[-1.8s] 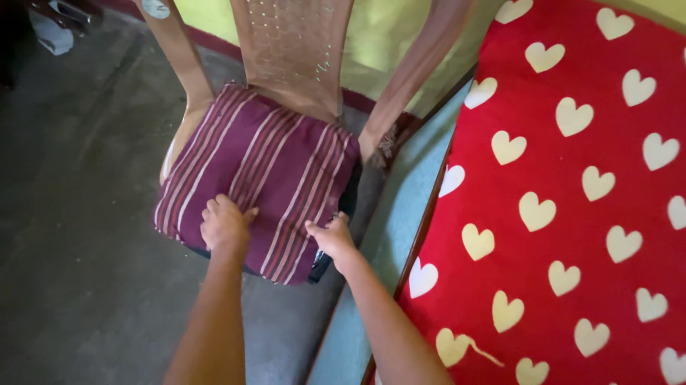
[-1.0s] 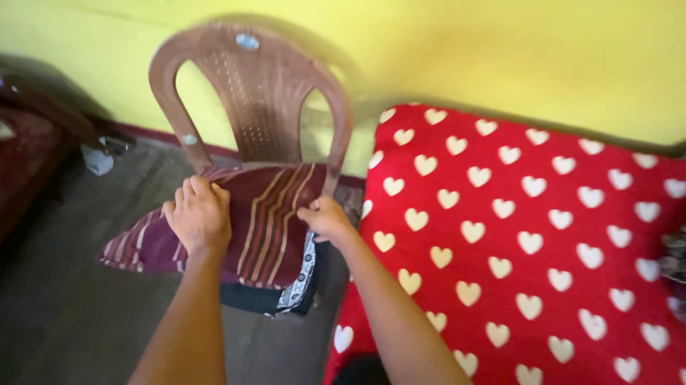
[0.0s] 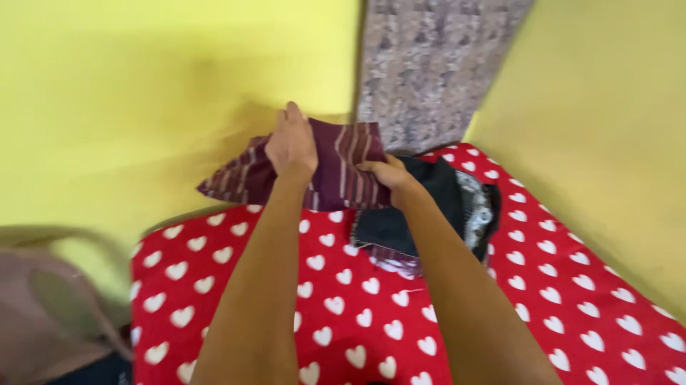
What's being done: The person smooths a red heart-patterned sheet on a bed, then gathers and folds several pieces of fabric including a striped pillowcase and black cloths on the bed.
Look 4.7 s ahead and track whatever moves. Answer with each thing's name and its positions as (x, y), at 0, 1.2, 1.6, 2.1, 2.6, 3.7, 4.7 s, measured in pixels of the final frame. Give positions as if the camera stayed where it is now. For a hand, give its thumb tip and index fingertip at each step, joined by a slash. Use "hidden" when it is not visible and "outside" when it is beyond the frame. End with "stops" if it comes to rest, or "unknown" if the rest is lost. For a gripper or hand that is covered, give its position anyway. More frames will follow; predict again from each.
purple striped cushion: (316, 169) (443, 189) stops
black patterned cushion cover: (96, 372) (96, 372) (96, 372) (96, 372) (96, 372) outside (160, 242)
left hand: (301, 122)/(294, 118) (270, 182)/(271, 196) (82, 263)/(86, 277) outside outside outside (31, 145)/(16, 115)
right hand: (359, 167)/(363, 161) (352, 205)/(357, 200) (178, 249)/(182, 242) (81, 381)/(83, 373) outside outside (286, 156)/(270, 138)

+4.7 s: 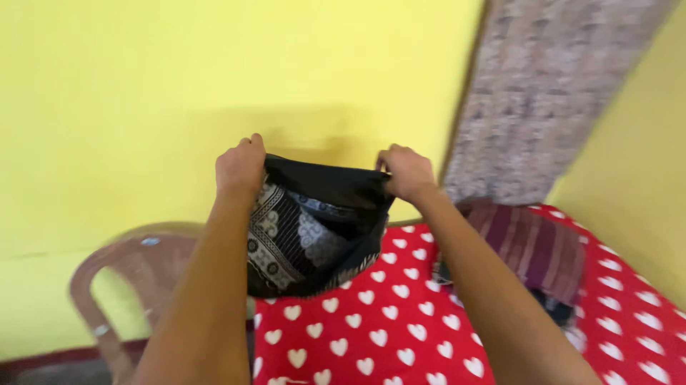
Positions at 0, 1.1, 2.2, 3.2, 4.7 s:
black patterned cushion cover: (316, 225) (602, 253) (550, 228) (561, 221) (542, 227)
left hand: (256, 165)/(254, 149) (525, 190)/(508, 184) (450, 153)/(457, 149) (463, 112)/(447, 119) (452, 110)/(438, 114)
right hand: (390, 186)/(381, 173) outside outside outside outside

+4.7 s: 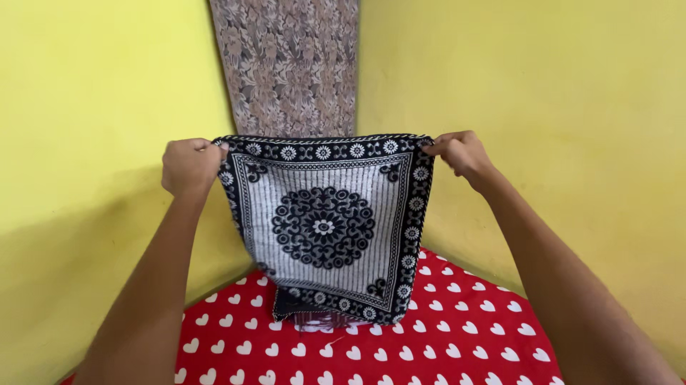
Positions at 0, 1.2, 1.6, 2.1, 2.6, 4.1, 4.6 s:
purple striped cushion: (351, 264) (351, 264) (351, 264) (351, 264) (340, 257) (362, 194) (329, 180)
black patterned cushion cover: (325, 227) (205, 235) (209, 278) (224, 293) stops
left hand: (222, 148)/(212, 155) (125, 270)/(128, 265) (157, 383)/outside (221, 341)/(214, 350) (296, 269)/(282, 275) (304, 176)/(279, 178) (298, 175)/(268, 162)
right hand: (428, 148)/(435, 157) (270, 219)/(277, 218) (288, 328)/(288, 320) (306, 269)/(315, 272) (362, 253)/(392, 259) (405, 162)/(424, 167) (356, 164)/(385, 150)

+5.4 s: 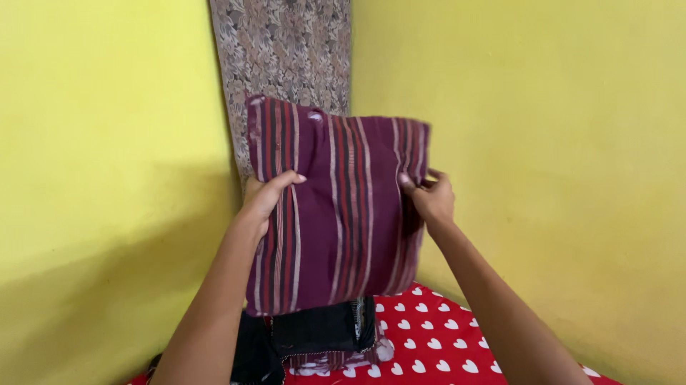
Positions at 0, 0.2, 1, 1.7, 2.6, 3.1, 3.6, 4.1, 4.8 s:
purple striped cushion: (334, 205) (286, 205) (233, 197) (226, 217) (279, 214) (238, 219) (334, 223) (330, 210) (341, 173)
left hand: (302, 180)/(280, 174) (278, 175)/(261, 172) (243, 164)/(223, 166) (229, 183)/(203, 191) (290, 174)/(268, 182) (235, 187)/(212, 195) (336, 190)/(310, 190) (337, 220)/(336, 191) (277, 182)/(285, 185)
right hand: (403, 182)/(430, 178) (475, 179)/(499, 185) (509, 168)/(502, 179) (509, 165)/(499, 175) (434, 184)/(427, 192) (506, 181)/(498, 183) (366, 182)/(370, 187) (396, 163)/(362, 194) (393, 183)/(378, 182)

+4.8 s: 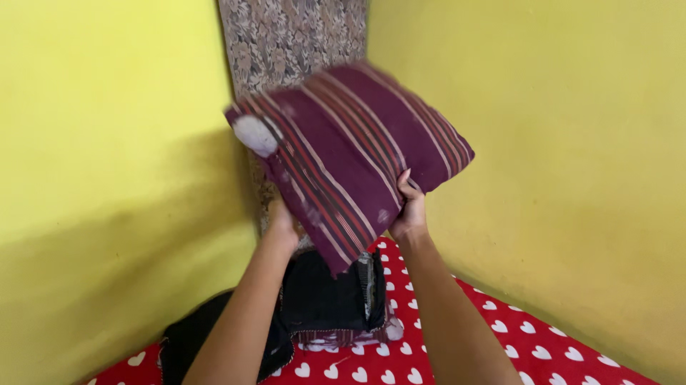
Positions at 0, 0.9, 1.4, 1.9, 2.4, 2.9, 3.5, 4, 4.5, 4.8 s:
purple striped cushion: (348, 160) (334, 186) (244, 225) (317, 230) (265, 221) (257, 228) (294, 206) (269, 224) (304, 207) (288, 187)
left hand: (281, 169)/(290, 171) (289, 157)/(284, 159) (237, 184)/(230, 179) (294, 185)/(281, 185) (258, 169)/(249, 165) (237, 175)/(227, 172) (283, 161)/(280, 164) (259, 167)/(254, 168) (269, 166)/(267, 164) (209, 156)/(212, 156)
right hand: (404, 171)/(388, 170) (393, 203)/(385, 200) (486, 200)/(491, 214) (367, 156)/(351, 161) (515, 161)/(507, 160) (504, 142)/(491, 139) (373, 170)/(369, 166) (475, 160)/(467, 156) (393, 151)/(391, 155) (393, 163)/(400, 170)

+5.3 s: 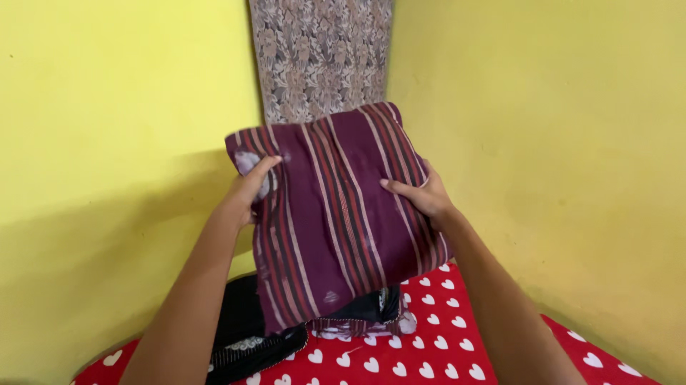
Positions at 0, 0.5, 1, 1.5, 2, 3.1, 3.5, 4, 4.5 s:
purple striped cushion: (338, 214) (339, 198) (347, 184) (353, 172) (338, 193) (341, 286) (347, 290) (344, 291) (293, 365)
black patterned cushion cover: (247, 329) (247, 329) (247, 329) (247, 329) (247, 329) (247, 329) (247, 329) (240, 332) (228, 322)
left hand: (279, 160)/(275, 172) (307, 206)/(267, 185) (334, 184)/(319, 188) (337, 176)/(315, 179) (327, 196)/(309, 194) (234, 370)/(233, 353) (232, 372)/(228, 363) (241, 347)/(232, 350) (230, 341)/(227, 339)
right hand: (384, 187)/(415, 164) (384, 183)/(433, 150) (357, 202)/(358, 167) (330, 208)/(375, 168) (328, 219)/(352, 186) (331, 298)/(340, 277) (335, 310)/(344, 286) (337, 317)/(345, 290) (320, 352)/(311, 349)

